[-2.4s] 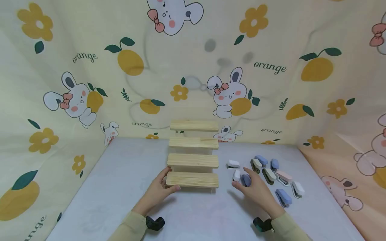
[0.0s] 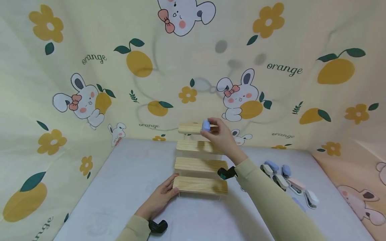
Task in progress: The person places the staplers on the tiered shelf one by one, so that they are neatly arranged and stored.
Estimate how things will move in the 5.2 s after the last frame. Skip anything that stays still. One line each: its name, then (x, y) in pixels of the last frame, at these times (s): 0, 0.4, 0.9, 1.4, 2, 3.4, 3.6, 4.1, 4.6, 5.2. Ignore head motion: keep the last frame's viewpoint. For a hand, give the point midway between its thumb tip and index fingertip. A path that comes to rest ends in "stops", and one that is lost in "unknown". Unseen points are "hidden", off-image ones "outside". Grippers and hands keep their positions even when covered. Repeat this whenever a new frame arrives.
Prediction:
blue mini stapler: (206, 125) (190, 123) (188, 124) stops
white mini stapler: (246, 182) (246, 182) (246, 182) (246, 182) (246, 182) (246, 181) (246, 181) (247, 177) (243, 165) (229, 144)
right hand: (208, 126) (191, 122) (189, 124) (191, 123) (231, 142) (246, 180) (247, 181) (246, 176) (243, 164) (230, 142)

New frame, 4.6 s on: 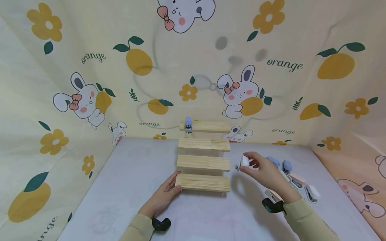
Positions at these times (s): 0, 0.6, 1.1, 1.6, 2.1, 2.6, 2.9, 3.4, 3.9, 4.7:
white mini stapler: (244, 161) (230, 141) (215, 124) (208, 122) stops
right hand: (244, 161) (231, 140) (217, 123) (208, 121) (209, 121) (212, 121) (223, 126) (242, 143) (248, 158) (246, 165)

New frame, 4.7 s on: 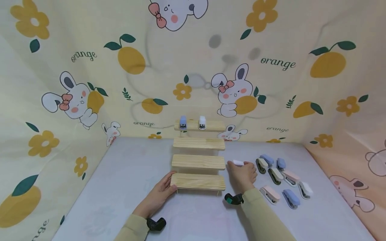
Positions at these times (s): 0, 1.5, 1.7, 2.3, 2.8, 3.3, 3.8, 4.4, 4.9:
white mini stapler: (238, 163) (238, 164) (242, 151) (229, 124) (219, 122) stops
right hand: (241, 163) (240, 161) (245, 149) (231, 124) (220, 121) (219, 120) (231, 130) (258, 171) (265, 180)

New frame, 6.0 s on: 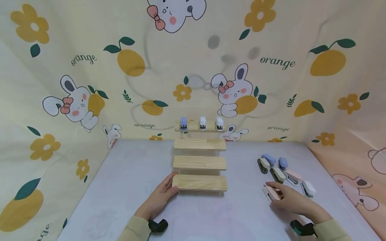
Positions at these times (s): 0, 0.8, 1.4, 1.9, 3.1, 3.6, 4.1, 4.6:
pink mini stapler: (271, 193) (263, 182) (243, 162) (226, 153) (183, 139) stops
right hand: (271, 193) (262, 180) (243, 160) (226, 151) (185, 140) stops

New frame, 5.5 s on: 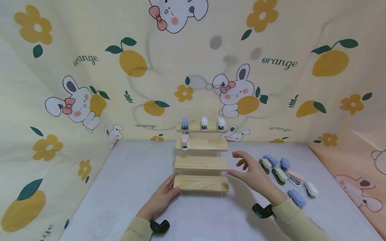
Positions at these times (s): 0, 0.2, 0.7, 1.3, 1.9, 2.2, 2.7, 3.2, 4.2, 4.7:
blue mini stapler: (297, 198) (297, 198) (297, 198) (297, 198) (294, 197) (291, 196) (266, 184) (243, 165) (212, 145) (205, 141)
right hand: (233, 162) (249, 170) (282, 183) (290, 193) (291, 193) (289, 193) (266, 180) (244, 162) (213, 144) (206, 141)

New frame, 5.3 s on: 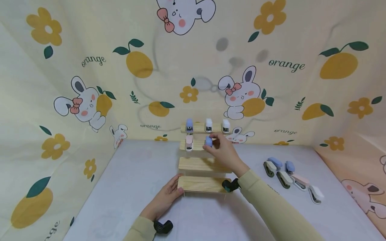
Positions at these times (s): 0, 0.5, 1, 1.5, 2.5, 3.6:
right hand: (210, 141) (211, 142) (224, 149) (258, 161) (284, 175) (284, 176)

